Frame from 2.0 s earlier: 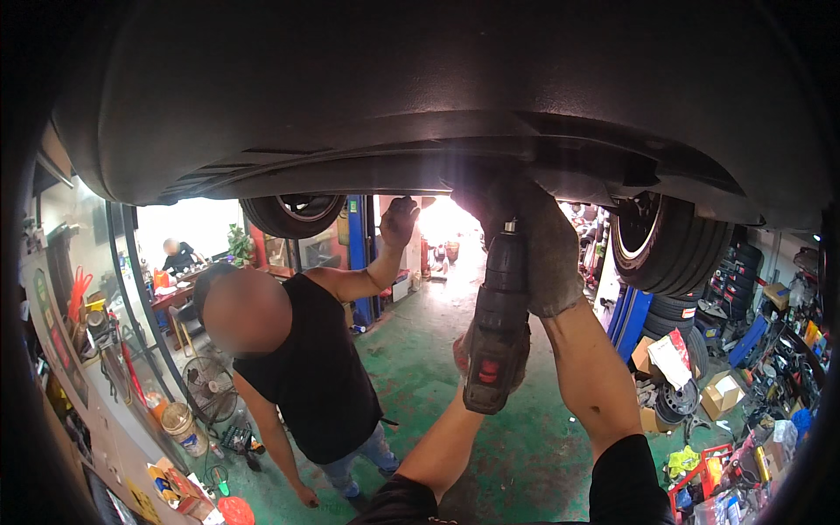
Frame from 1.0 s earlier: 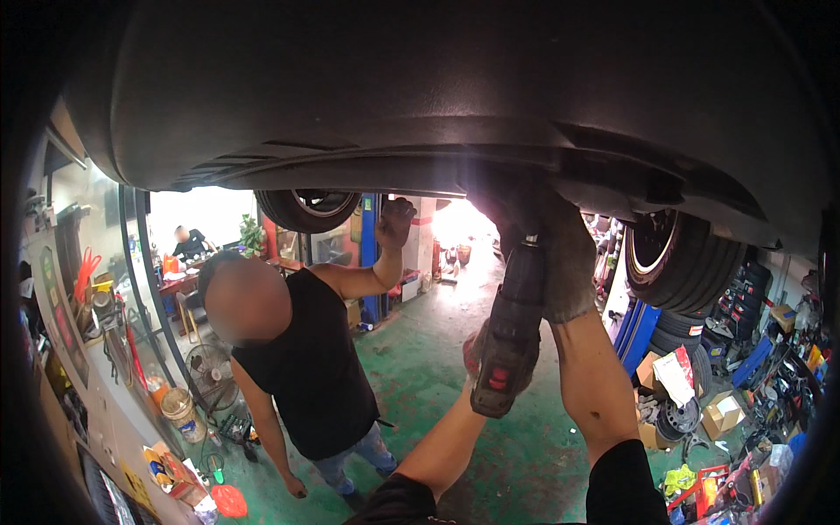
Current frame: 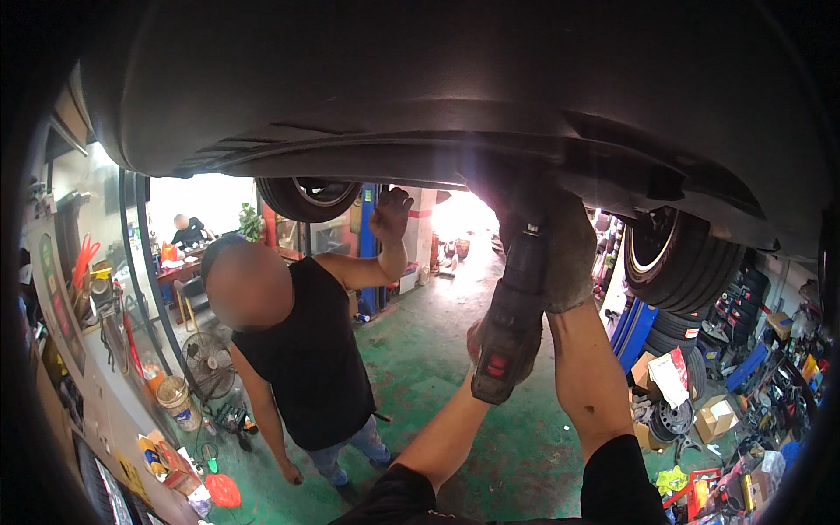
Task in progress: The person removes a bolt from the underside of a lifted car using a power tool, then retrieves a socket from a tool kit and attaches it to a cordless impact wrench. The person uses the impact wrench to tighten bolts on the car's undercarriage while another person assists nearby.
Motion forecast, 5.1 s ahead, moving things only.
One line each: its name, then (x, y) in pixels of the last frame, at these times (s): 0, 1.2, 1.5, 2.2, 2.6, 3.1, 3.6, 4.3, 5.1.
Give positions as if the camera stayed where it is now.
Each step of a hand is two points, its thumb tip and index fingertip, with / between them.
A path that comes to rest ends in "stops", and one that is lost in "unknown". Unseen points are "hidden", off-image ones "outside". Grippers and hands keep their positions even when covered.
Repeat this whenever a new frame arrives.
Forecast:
black and red cordless drill: (513, 319) (513, 316) (513, 316) (511, 314) (505, 306) (485, 301) (439, 351) (492, 392) (512, 438)
left hand: (530, 327)/(525, 318) (531, 326)/(527, 316) (521, 321)/(523, 311) (499, 314)/(512, 301) (501, 305)/(507, 282) (481, 318)/(492, 291) (487, 396)/(482, 360) (515, 423)/(519, 409) (499, 457)/(513, 436)
right hand: (560, 196)/(525, 176) (569, 191)/(521, 163) (567, 190)/(525, 154) (506, 203)/(524, 167) (524, 193)/(506, 168) (523, 193)/(495, 171) (518, 386)/(501, 386) (530, 438)/(528, 421) (508, 476)/(488, 464)

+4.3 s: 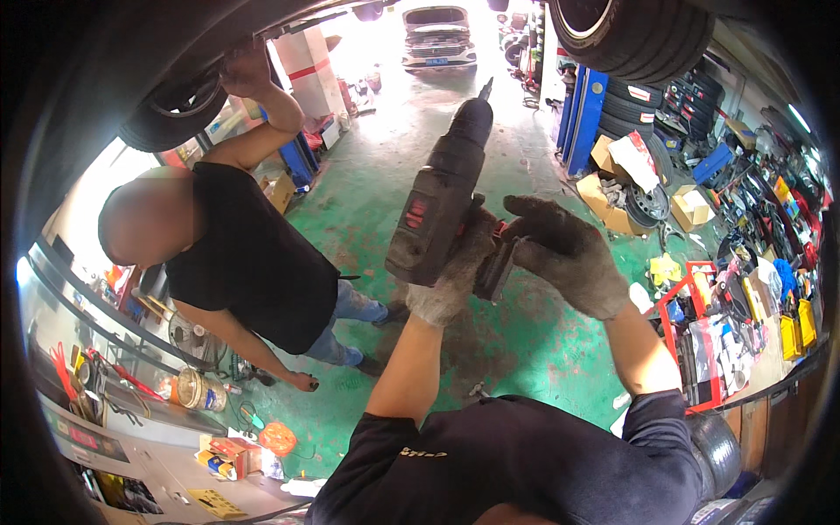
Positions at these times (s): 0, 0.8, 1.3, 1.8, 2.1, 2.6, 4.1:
black and red cordless drill: (444, 201) (492, 252) (460, 285) (457, 302) (474, 273) (464, 312) (400, 190)
left hand: (489, 232)/(486, 212) (485, 280)/(493, 248) (489, 330)/(485, 282) (492, 316)/(487, 272) (487, 309)/(481, 266) (486, 329)/(487, 282) (403, 210)/(380, 176)
right hand: (515, 245)/(504, 224) (506, 303)/(475, 297) (500, 321)/(467, 323) (513, 291)/(492, 289) (542, 292)/(533, 285) (510, 347)/(491, 342) (406, 41)/(374, 8)

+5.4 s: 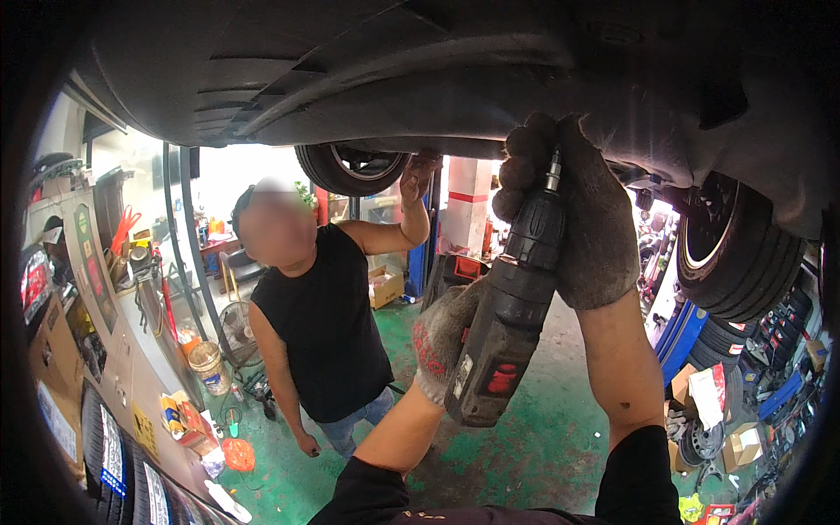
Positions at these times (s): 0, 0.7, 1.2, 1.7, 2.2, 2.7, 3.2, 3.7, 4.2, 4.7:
black and red cordless drill: (512, 304) (523, 289) (516, 281) (492, 276) (495, 288) (484, 319) (495, 314) (500, 314) (490, 287) (481, 284)
left hand: (506, 327)/(495, 280) (517, 317)/(501, 268) (473, 289)/(500, 271) (461, 287)/(488, 272) (458, 298)/(487, 289) (441, 320)/(468, 304) (459, 328)/(473, 299) (461, 332)/(477, 303) (486, 309)/(478, 273) (431, 293)/(456, 274)
right hand: (592, 137)/(527, 124) (555, 129)/(528, 125) (541, 149)/(528, 111) (567, 122)/(492, 106) (571, 123)/(512, 105) (576, 160)/(528, 155) (584, 148)/(542, 116) (574, 156)/(530, 122) (570, 127)/(512, 107) (574, 126)/(516, 83)

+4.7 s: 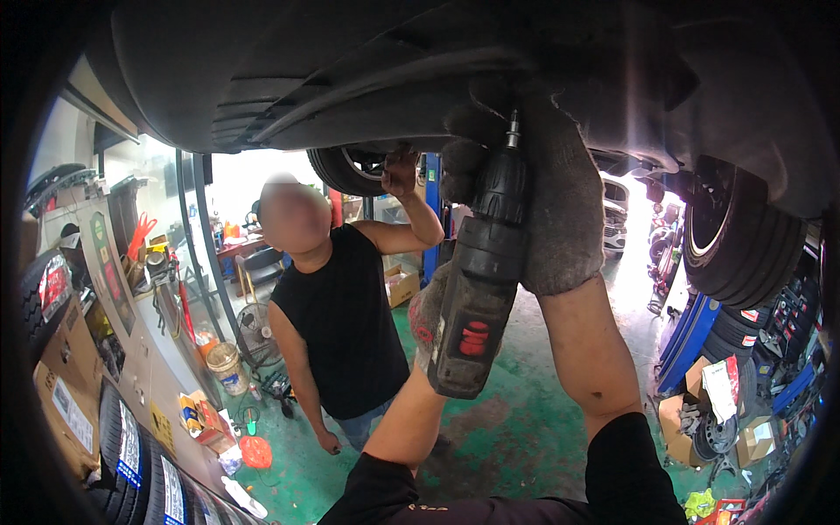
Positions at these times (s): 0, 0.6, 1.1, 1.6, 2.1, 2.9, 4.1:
black and red cordless drill: (483, 273) (491, 277) (498, 270) (501, 269) (512, 266) stops
left hand: (437, 283)/(459, 264) (443, 285)/(472, 274) (508, 297)/(512, 271) (512, 299)/(516, 276) (494, 288)/(515, 271) (530, 302)/(521, 268) (527, 296)/(525, 267)
right hand: (554, 119)/(497, 85) (556, 103)/(493, 84) (553, 99)/(494, 98) (550, 97)/(497, 98) (550, 98)/(499, 91) (548, 96)/(503, 89) (544, 90)/(498, 88)

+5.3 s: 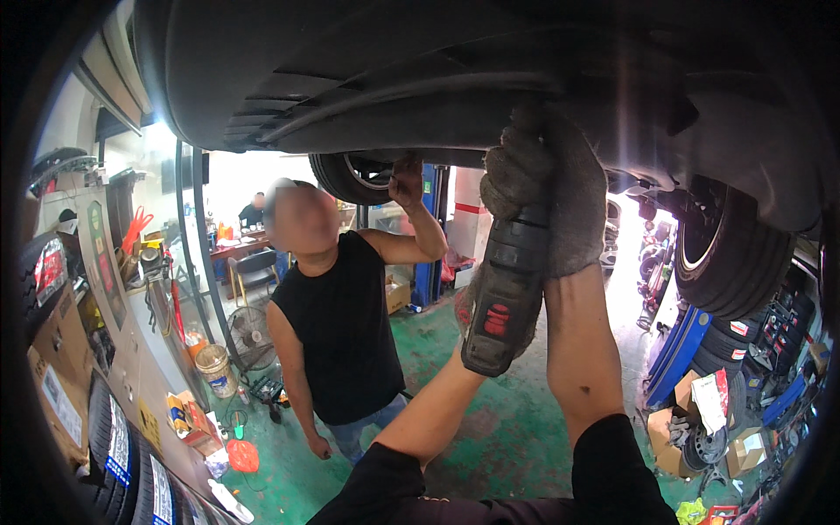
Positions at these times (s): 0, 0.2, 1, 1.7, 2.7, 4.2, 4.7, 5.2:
black and red cordless drill: (511, 268) (509, 264) (504, 260) (501, 253) (496, 241) outside outside outside
left hand: (530, 299)/(535, 266) (531, 297)/(536, 262) (529, 295)/(533, 262) (497, 266)/(510, 241) (522, 241)/(512, 204) outside outside outside
right hand: (562, 111)/(523, 110) (561, 111)/(522, 112) (557, 105)/(521, 110) (492, 199)/(482, 183) (478, 177)/(479, 180) outside (523, 524)/outside outside

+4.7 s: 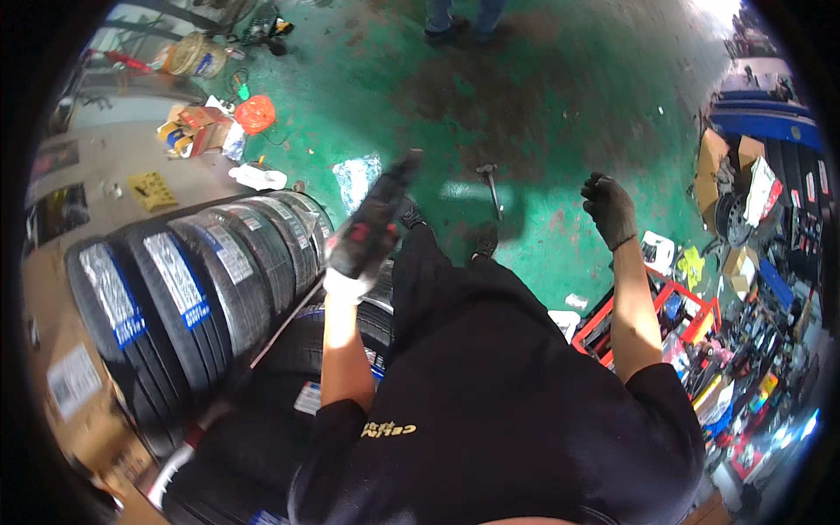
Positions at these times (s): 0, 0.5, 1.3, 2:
black and red cordless drill: (374, 220) (371, 174) (341, 149) (234, 74)
hammer: (493, 189) (486, 179) (467, 151) (310, 24)
left hand: (387, 234)/(379, 213) (390, 185)/(378, 167) (338, 146)/(352, 146) (239, 72)/(238, 76)
right hand: (604, 178)/(598, 183) (496, 207)/(505, 212) (491, 173)/(504, 177) (347, 39)/(357, 40)

